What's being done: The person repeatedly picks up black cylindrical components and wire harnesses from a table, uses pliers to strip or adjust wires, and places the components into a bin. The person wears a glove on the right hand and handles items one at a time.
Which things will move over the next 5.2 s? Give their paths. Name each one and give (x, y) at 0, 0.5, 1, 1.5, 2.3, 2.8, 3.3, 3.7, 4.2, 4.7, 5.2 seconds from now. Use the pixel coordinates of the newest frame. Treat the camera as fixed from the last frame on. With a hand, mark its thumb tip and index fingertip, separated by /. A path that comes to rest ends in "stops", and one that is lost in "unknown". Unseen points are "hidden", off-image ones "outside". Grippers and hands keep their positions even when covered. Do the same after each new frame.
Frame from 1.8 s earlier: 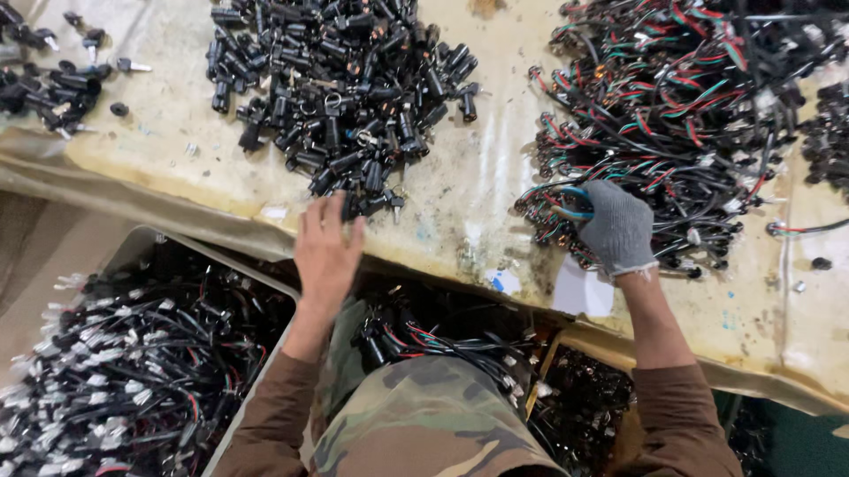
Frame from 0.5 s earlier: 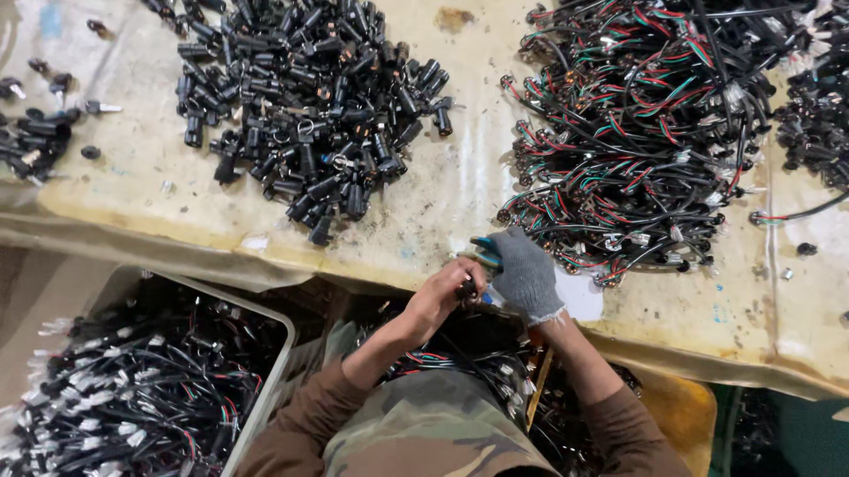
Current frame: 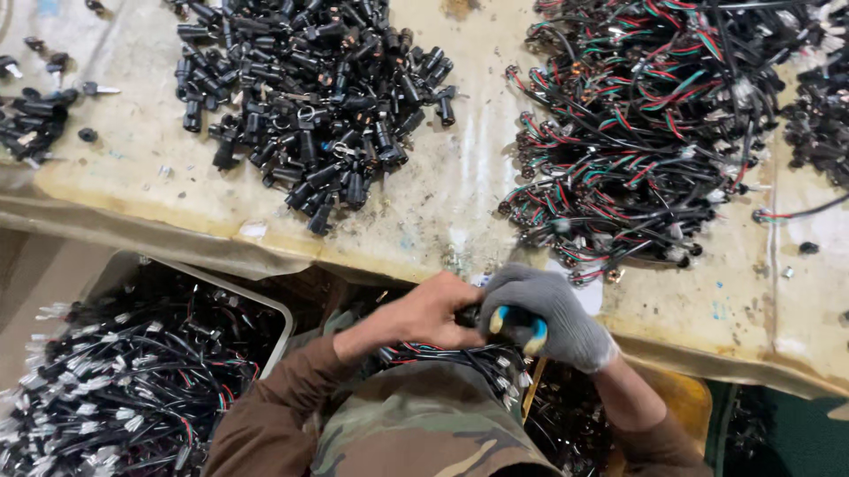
blue-handled pliers: (517, 326) (608, 347) (581, 353) (568, 219) (505, 263) (543, 246) (569, 307) (503, 315) (586, 316) (577, 348) (668, 256)
black cylindrical lock barrel: (468, 317) (480, 345) (453, 317) hidden hidden hidden hidden hidden hidden hidden hidden
black wire harness with colored leads: (520, 262) (517, 296) (474, 355) hidden hidden hidden hidden hidden hidden hidden hidden
black cylindrical lock barrel: (320, 217) (320, 217) (320, 217) (320, 217) (342, 214) (435, 231) (465, 290) (463, 310) (491, 369) (470, 358) hidden
black wire harness with colored leads: hidden hidden hidden hidden hidden hidden (543, 247) (475, 247) (486, 285) (480, 296) (447, 340)
left hand: (482, 339)/(489, 315) (491, 361)/(486, 342) (476, 304)/(468, 293) (432, 365)/(470, 362) (350, 225)/(337, 205) (424, 216)/(447, 222) (483, 314)/(482, 293) (472, 331)/(467, 307) (499, 389)/(501, 353) (476, 377)/(472, 355) (411, 344)/(414, 315)
right hand: (517, 325)/(506, 307) (565, 337)/(564, 335) (552, 335)/(543, 325) (553, 218)/(562, 206) (508, 268)/(509, 247) (539, 238)/(537, 232) (509, 297)/(522, 283) (472, 311)/(475, 293) (625, 325)/(566, 345) (532, 333)/(531, 338) (637, 242)/(641, 239)

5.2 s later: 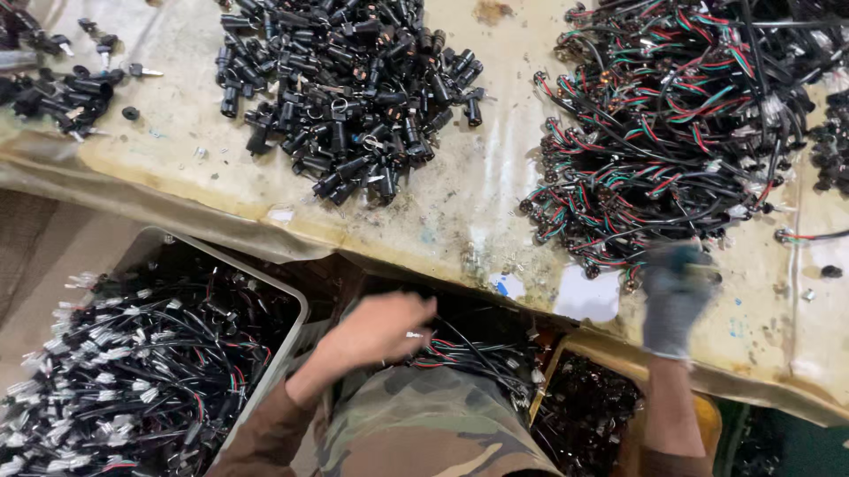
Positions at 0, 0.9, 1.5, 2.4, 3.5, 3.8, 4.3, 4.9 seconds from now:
blue-handled pliers: (690, 268) (519, 264) (538, 310) (612, 337) (579, 225) (739, 202) (515, 228) (512, 253)
black cylindrical lock barrel: (387, 186) (445, 208) (474, 282) (501, 374) hidden hidden hidden hidden
black wire harness with colored leads: hidden hidden (550, 247) (516, 289) hidden hidden hidden hidden
black cylindrical lock barrel: hidden hidden hidden hidden hidden hidden (491, 168) (489, 243)
left hand: (422, 340)/(426, 311) (442, 208)/(445, 197) (485, 279)/(489, 286) (515, 394)/(510, 368) (516, 80)/(498, 37) (496, 129)/(499, 93) (494, 183)/(497, 153) (507, 270)/(496, 236)
right hand: (659, 252)/(662, 249) (511, 263)/(528, 253) (504, 302)/(518, 291) (641, 365)/(582, 367) (594, 238)/(595, 220) (702, 202)/(707, 195) (519, 234)/(514, 220) (516, 259)/(519, 242)

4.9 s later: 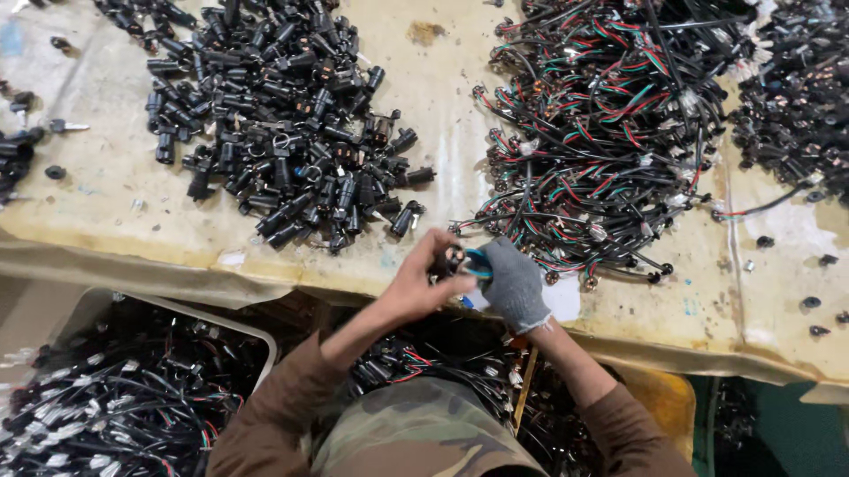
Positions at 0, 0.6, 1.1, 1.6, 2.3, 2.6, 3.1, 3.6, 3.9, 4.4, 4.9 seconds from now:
blue-handled pliers: (475, 265) (499, 343) (543, 352) (560, 367) (455, 274) (467, 271) (489, 273) (588, 311) (494, 343) (587, 359) (591, 366)
black cylindrical lock barrel: (450, 260) (453, 337) (450, 355) (468, 375) hidden hidden hidden hidden hidden hidden hidden
black wire harness with colored leads: (525, 199) (480, 243) (453, 284) (477, 297) hidden hidden hidden hidden hidden hidden hidden
black cylindrical lock barrel: (403, 220) (403, 220) (403, 220) (403, 220) (403, 220) (398, 226) (406, 298) (439, 303) (449, 344) (465, 375) (478, 400)
black wire harness with colored leads: hidden hidden hidden hidden hidden hidden hidden (559, 231) (476, 240) (484, 300) (495, 314)
left hand: (470, 284)/(456, 252) (467, 369)/(473, 349) (461, 366)/(457, 351) (492, 391)/(487, 372) (405, 272)/(393, 254) (407, 240)/(403, 224) (442, 335)/(430, 289) (448, 302)/(457, 304) (468, 370)/(479, 336) (480, 389)/(473, 367) (489, 423)/(481, 394)
right hand: (479, 270)/(480, 254) (486, 352)/(480, 329) (481, 361)/(497, 346) (519, 375)/(516, 380) (454, 284)/(459, 265) (467, 290)/(469, 260) (471, 276)/(482, 266) (534, 288)/(546, 283) (489, 353)/(476, 324) (546, 366)/(539, 369) (610, 398)/(559, 398)

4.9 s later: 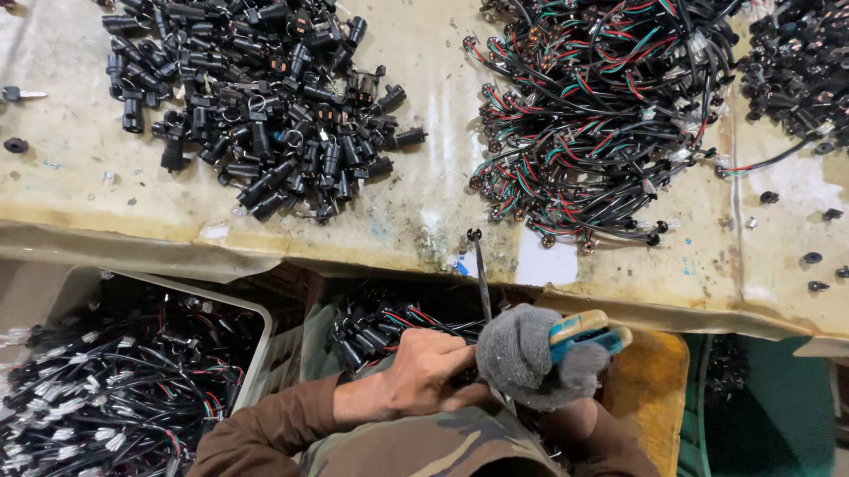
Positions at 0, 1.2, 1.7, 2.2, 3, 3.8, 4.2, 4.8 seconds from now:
blue-handled pliers: (581, 337) (592, 199) (454, 235) (499, 300) (564, 316) (604, 144) (508, 194) (714, 163)
black cylindrical lock barrel: (411, 136) (404, 130) (398, 266) (420, 307) (456, 359) hidden hidden hidden
black wire harness with colored leads: hidden (629, 138) (531, 177) (454, 207) (459, 267) (435, 332) hidden hidden
left hand: (478, 394)/(470, 365) (422, 146)/(410, 128) (400, 251)/(426, 259) (449, 317)/(452, 298) (474, 373)/(471, 350) (406, 337)/(419, 314) (405, 145)/(394, 138) (370, 213)/(358, 188)
right hand: (600, 369)/(548, 370) (570, 209)/(575, 186) (467, 247)/(460, 225) (463, 294)/(465, 278) (553, 318)/(519, 337) (593, 132)/(604, 130) (507, 194)/(509, 183) (653, 133)/(661, 131)

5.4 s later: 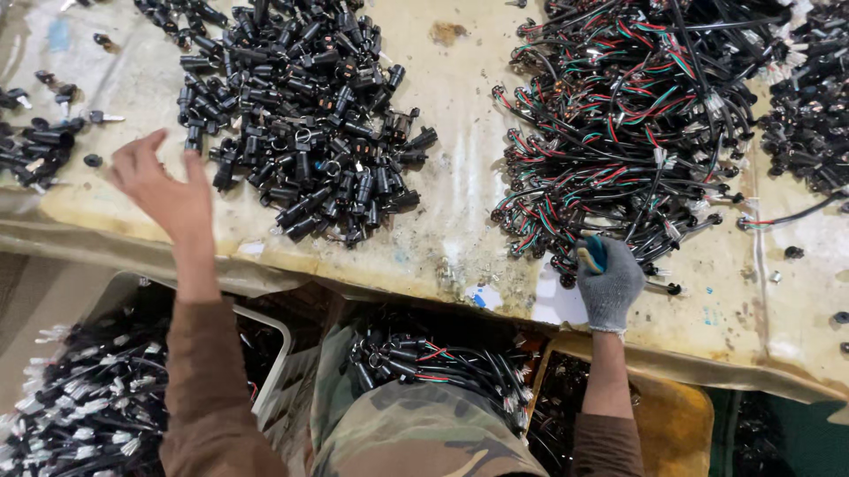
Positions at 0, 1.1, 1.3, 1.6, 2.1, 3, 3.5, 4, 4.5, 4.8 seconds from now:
blue-handled pliers: (592, 254) (590, 251) (591, 254) (593, 243) (503, 265) (504, 339) (584, 357) (595, 301) (686, 234) (508, 259)
black cylindrical lock barrel: (422, 139) (422, 139) (422, 139) (429, 140) (440, 141) (461, 335) (480, 380) (415, 391) hidden hidden
black wire harness with colored leads: hidden hidden hidden hidden (558, 195) (450, 249) (483, 304) (475, 344) hidden hidden
right hand: (579, 242)/(592, 240) (576, 239)/(592, 239) (579, 240)/(594, 240) (589, 230)/(598, 231) (501, 281)/(504, 257) (485, 347)/(487, 326) (583, 352)/(557, 369) (567, 277)/(562, 284) (652, 226)/(650, 221) (498, 264)/(495, 252)

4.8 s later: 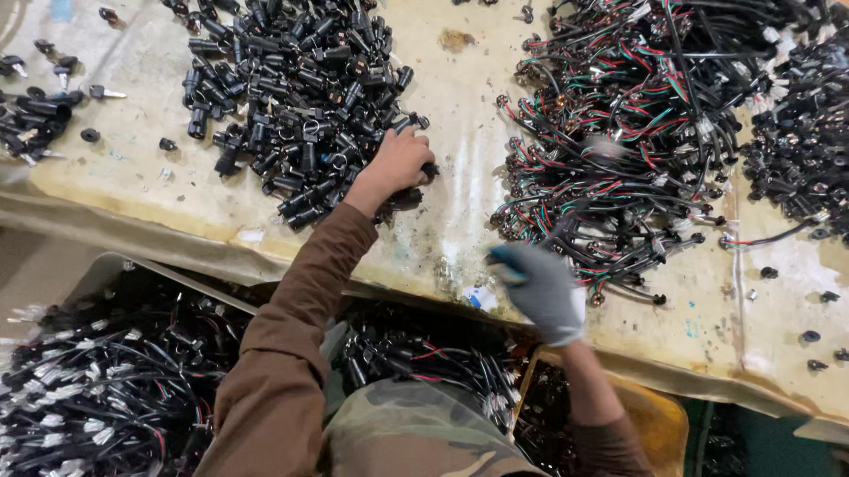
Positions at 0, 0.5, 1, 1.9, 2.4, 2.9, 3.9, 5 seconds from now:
blue-handled pliers: (508, 265) (484, 272) (552, 292) (585, 348) (575, 206) (705, 243) (654, 239) (529, 329)
black cylindrical lock barrel: (427, 168) (459, 284) (454, 291) (485, 387) (395, 391) hidden hidden hidden
black wire harness with colored leads: (573, 212) (510, 212) (497, 251) (474, 306) (458, 443) hidden hidden hidden
black cylindrical lock barrel: hidden hidden hidden hidden hidden hidden (420, 284) (463, 325)
left hand: (420, 182)/(428, 167) (474, 316)/(470, 286) (466, 309)/(474, 293) (497, 405)/(490, 381) (401, 419)/(423, 414) (425, 310)/(427, 299) (408, 266)/(429, 273) (480, 347)/(482, 324)
right hand: (499, 270)/(496, 258) (484, 280)/(486, 255) (500, 286)/(513, 276) (593, 356)/(551, 374) (549, 199)/(567, 213) (730, 204)/(714, 201) (639, 226)/(626, 220) (490, 317)/(498, 303)

